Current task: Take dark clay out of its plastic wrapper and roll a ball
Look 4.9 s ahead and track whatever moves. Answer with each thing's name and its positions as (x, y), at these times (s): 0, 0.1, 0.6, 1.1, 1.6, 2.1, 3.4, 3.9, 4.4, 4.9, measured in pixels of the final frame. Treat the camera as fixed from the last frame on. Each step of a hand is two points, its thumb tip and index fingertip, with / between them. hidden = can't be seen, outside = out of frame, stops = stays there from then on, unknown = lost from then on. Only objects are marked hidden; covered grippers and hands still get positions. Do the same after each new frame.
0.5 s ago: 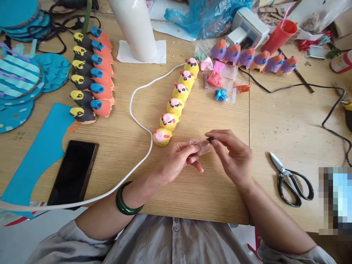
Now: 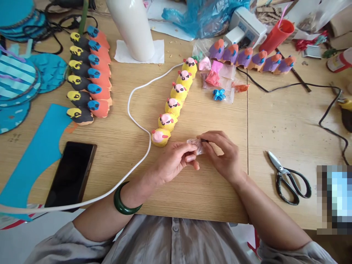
dark clay lump: (203, 141) (225, 131) hidden hidden hidden (234, 127) (236, 127) (226, 131) (223, 128) (238, 133)
small clear plastic wrapper: (195, 146) (198, 145) (201, 147) (198, 145) (198, 142) (207, 135) (199, 130) (194, 130) (196, 132) (199, 135)
left hand: (199, 145)/(196, 153) (200, 145)/(199, 153) (205, 149)/(205, 157) (208, 152)/(208, 156) (204, 149)/(212, 142) (203, 156)/(218, 137) (204, 151)/(208, 130) (194, 136)/(197, 136) (191, 132)/(199, 128) (194, 134)/(205, 131)
right hand: (208, 143)/(202, 139) (220, 136)/(214, 128) (210, 141)/(204, 136) (208, 147)/(199, 138) (215, 141)/(208, 131) (233, 127)/(231, 119) (236, 128)/(235, 118) (232, 124)/(218, 127) (227, 128)/(225, 124) (225, 138)/(229, 128)

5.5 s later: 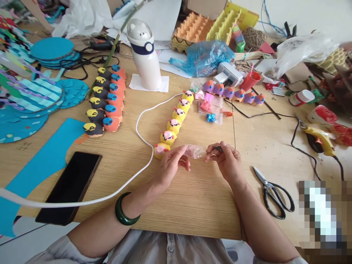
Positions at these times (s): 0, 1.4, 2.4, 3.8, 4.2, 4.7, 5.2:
dark clay lump: (219, 149) hidden hidden hidden (193, 140) (193, 150) (196, 153)
small clear plastic wrapper: (196, 152) (209, 118) (194, 76) (195, 85) stops
left hand: (189, 146)/(193, 154) (191, 153)/(198, 154) (192, 157)/(199, 157) (190, 153)/(196, 153) (188, 150)/(191, 137) (194, 151)/(197, 147) (195, 152)/(200, 147)
right hand: (220, 140)/(212, 151) (211, 122)/(215, 128) (199, 73)/(200, 77) (204, 88)/(201, 84) (210, 136)/(199, 132) (205, 143)/(195, 141) (197, 152)/(192, 145)

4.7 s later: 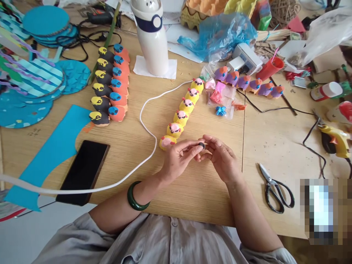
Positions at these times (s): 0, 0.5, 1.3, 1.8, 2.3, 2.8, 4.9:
left hand: (203, 147)/(205, 143) (204, 149)/(209, 144) (204, 152)/(210, 141) (201, 152)/(210, 143) (199, 144)/(204, 138) (195, 140)/(202, 136) unknown
right hand: (215, 140)/(204, 137) (205, 148)/(200, 141) (221, 140)/(197, 134) (200, 155)/(209, 130) (199, 158)/(221, 130) (202, 153)/(217, 127) (179, 174)/(176, 145)

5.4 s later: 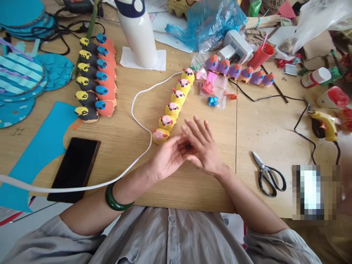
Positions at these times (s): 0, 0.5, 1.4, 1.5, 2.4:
left hand: (182, 132)/(191, 131) (168, 137)/(171, 133) (171, 155)/(176, 158) (172, 155)/(177, 157) (173, 157)/(178, 159)
right hand: (186, 159)/(180, 127) (201, 181)/(183, 183) (186, 151)/(177, 132) (191, 135)/(183, 117) (212, 147)/(201, 129)

